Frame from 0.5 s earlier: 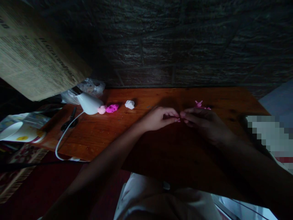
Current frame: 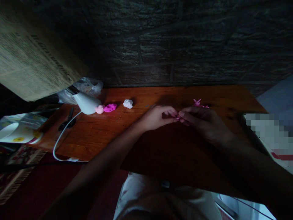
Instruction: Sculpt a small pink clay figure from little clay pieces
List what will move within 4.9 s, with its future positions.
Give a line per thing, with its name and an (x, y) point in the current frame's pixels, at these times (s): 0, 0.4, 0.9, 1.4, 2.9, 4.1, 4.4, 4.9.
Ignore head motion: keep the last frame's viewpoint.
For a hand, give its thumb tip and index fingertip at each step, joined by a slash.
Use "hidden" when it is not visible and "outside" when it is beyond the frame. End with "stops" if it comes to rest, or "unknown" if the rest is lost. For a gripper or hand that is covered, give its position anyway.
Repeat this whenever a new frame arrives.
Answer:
small pink clay piece: (178, 118) (178, 116) (178, 109) (177, 109) (178, 120) (177, 107) stops
left hand: (177, 121)/(178, 118) (178, 119)/(179, 116) (177, 112)/(177, 110) (176, 111)/(178, 109) (176, 121)/(178, 122) (176, 108)/(178, 105) stops
right hand: (179, 113)/(179, 118) (179, 112)/(178, 117) (179, 110)/(179, 114) (177, 113)/(176, 113) (181, 114)/(194, 115) (182, 109)/(182, 107) (182, 109)/(181, 106) (179, 111)/(177, 108)

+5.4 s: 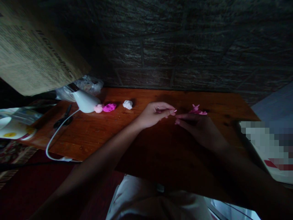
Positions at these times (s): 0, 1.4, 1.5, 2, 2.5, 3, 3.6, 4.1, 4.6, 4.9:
small pink clay piece: (175, 111) (175, 112) (175, 111) (174, 111) (175, 111) (177, 113) (176, 117) stops
left hand: (173, 113)/(175, 111) (174, 113)/(175, 112) (173, 113)/(175, 112) (173, 112)/(175, 111) (174, 113)/(175, 112) (176, 115)/(176, 112) (175, 120)/(175, 116) stops
right hand: (176, 122)/(173, 119) (175, 120)/(174, 118) (175, 119)/(174, 118) (176, 120)/(174, 117) (176, 120)/(177, 118) (175, 121)/(192, 126) (176, 120)/(186, 122) (178, 117)/(175, 115) stops

